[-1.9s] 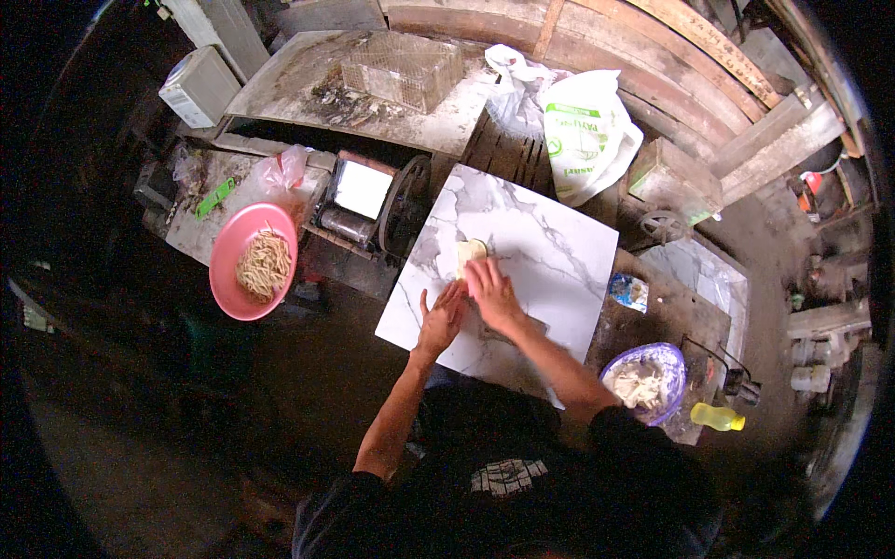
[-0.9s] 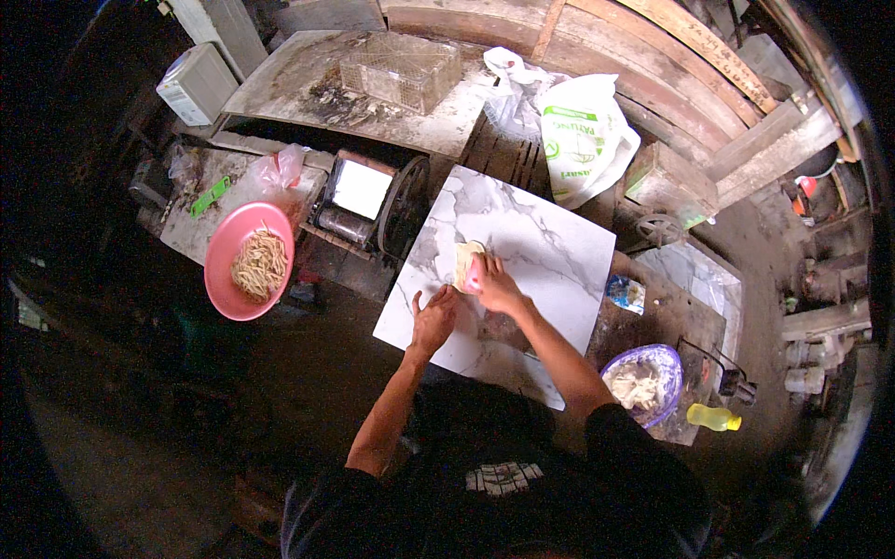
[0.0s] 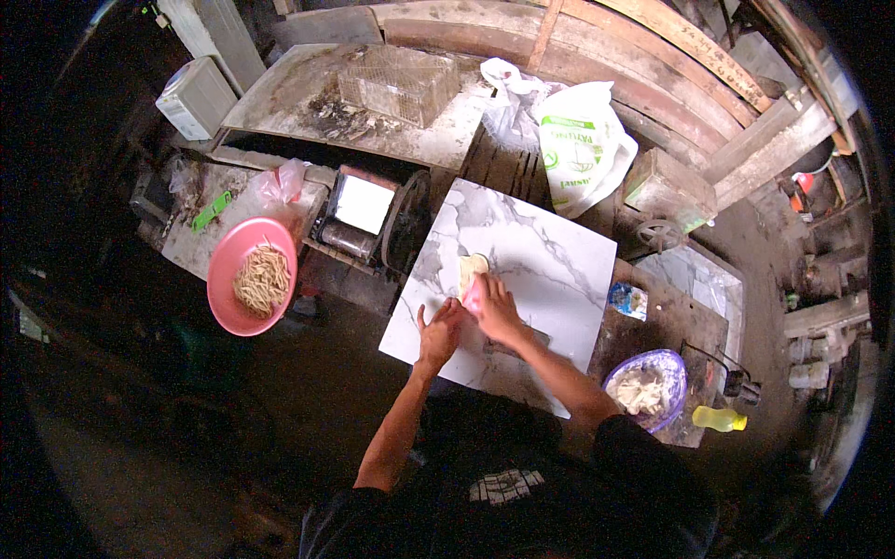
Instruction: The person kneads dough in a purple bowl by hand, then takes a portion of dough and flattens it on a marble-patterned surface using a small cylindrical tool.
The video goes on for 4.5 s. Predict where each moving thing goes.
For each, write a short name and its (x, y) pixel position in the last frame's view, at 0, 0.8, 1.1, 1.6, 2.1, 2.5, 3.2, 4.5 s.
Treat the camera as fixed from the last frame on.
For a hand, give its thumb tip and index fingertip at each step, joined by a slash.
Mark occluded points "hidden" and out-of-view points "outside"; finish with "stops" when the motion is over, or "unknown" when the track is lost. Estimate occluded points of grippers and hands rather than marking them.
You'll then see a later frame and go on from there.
pink plastic cup: (474, 296) (465, 280) (458, 296) (456, 310) (463, 309) (466, 324) (492, 290) (531, 261)
flat piece of dough: (471, 275) (469, 275) (467, 271) (470, 274) (470, 274) (470, 274) (465, 280) (444, 268)
left hand: (457, 330)/(460, 311) (433, 320)/(439, 312) (431, 319)/(438, 310) (434, 321)/(438, 309) (440, 316)/(445, 303) (441, 321)/(442, 308) (453, 311)/(451, 294) (459, 289)/(458, 261)
right hand: (473, 310)/(479, 278) (460, 297)/(459, 264) (454, 315)/(451, 286) (453, 324)/(448, 297) (460, 328)/(456, 300) (463, 335)/(459, 307) (485, 307)/(491, 278) (497, 378)/(509, 349)

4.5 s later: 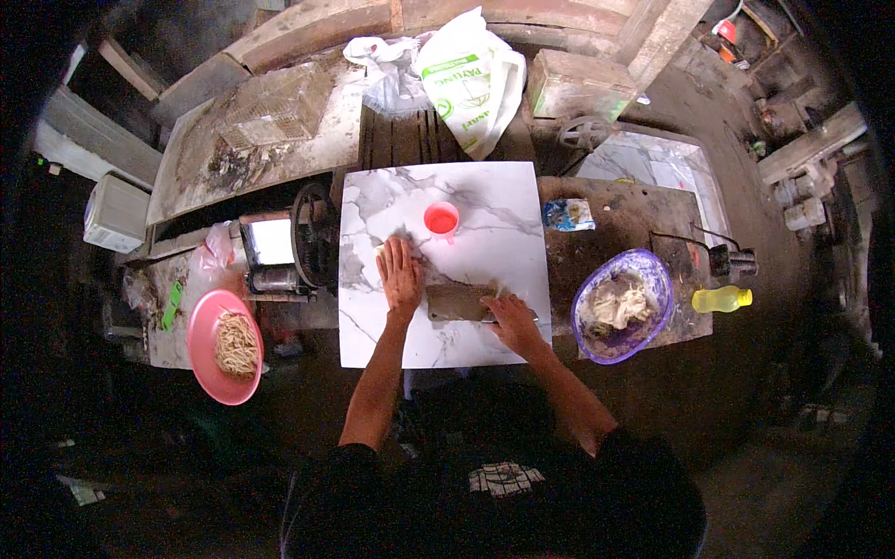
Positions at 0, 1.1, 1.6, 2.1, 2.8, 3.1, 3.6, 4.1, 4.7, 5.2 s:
metal cleaver: (463, 303) (393, 251) (396, 257) (412, 284) (381, 248) (401, 272) (385, 250) (371, 244) (396, 281) (375, 262)
flat piece of dough: (390, 256) hidden hidden (420, 261) (420, 263) (420, 262) (416, 262) (423, 260) (434, 259) (433, 249)
left hand: (414, 268)/(402, 243) (426, 280)/(411, 252) (418, 280)/(404, 252) (421, 264)/(410, 242) (425, 281)/(415, 254) (422, 273)/(412, 249) (417, 272)/(407, 249) (425, 281)/(417, 257) (432, 273)/(422, 249) (429, 276)/(424, 251)
right hand: (488, 336)/(487, 304) (426, 286)/(429, 271) (420, 294)/(424, 272) (453, 313)/(458, 291) (422, 284)/(429, 262) (434, 303)/(439, 281) (425, 280)/(433, 260) (419, 282)/(427, 261) (454, 306)/(460, 286) (429, 275)/(436, 259)

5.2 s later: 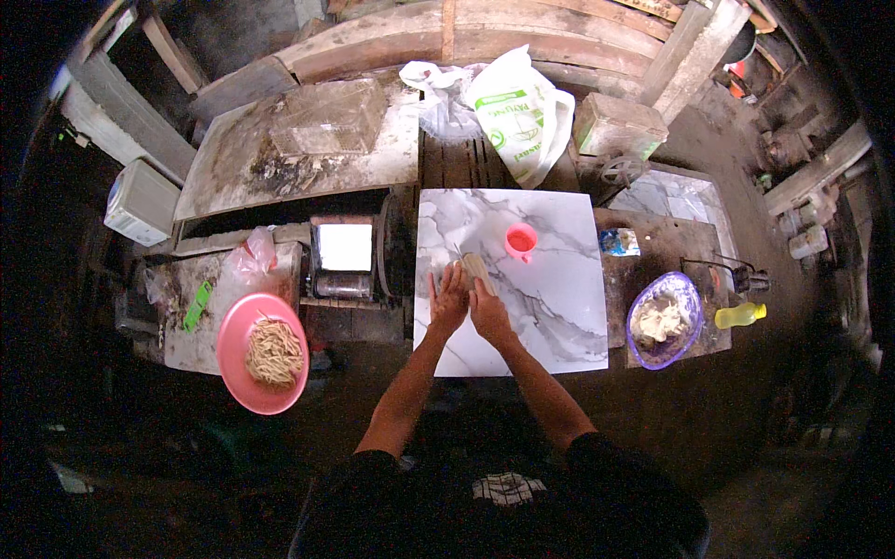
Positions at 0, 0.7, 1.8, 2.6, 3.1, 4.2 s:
metal cleaver: (467, 273) (463, 271) (489, 307) (452, 277) (478, 317) (497, 317)
flat piece of dough: (473, 273) (465, 269) (474, 277) (461, 281) (461, 289) (471, 282)
left hand: (465, 299)/(462, 275) (456, 290)/(452, 267) (465, 292)/(458, 269) (460, 308)/(450, 286) (454, 312)/(445, 289) (468, 307)/(458, 284)
right hand: (471, 297)/(477, 283) (465, 300)/(471, 288) (500, 341)/(504, 327) (457, 304)/(459, 289) (488, 351)/(489, 334) (511, 347)/(513, 331)

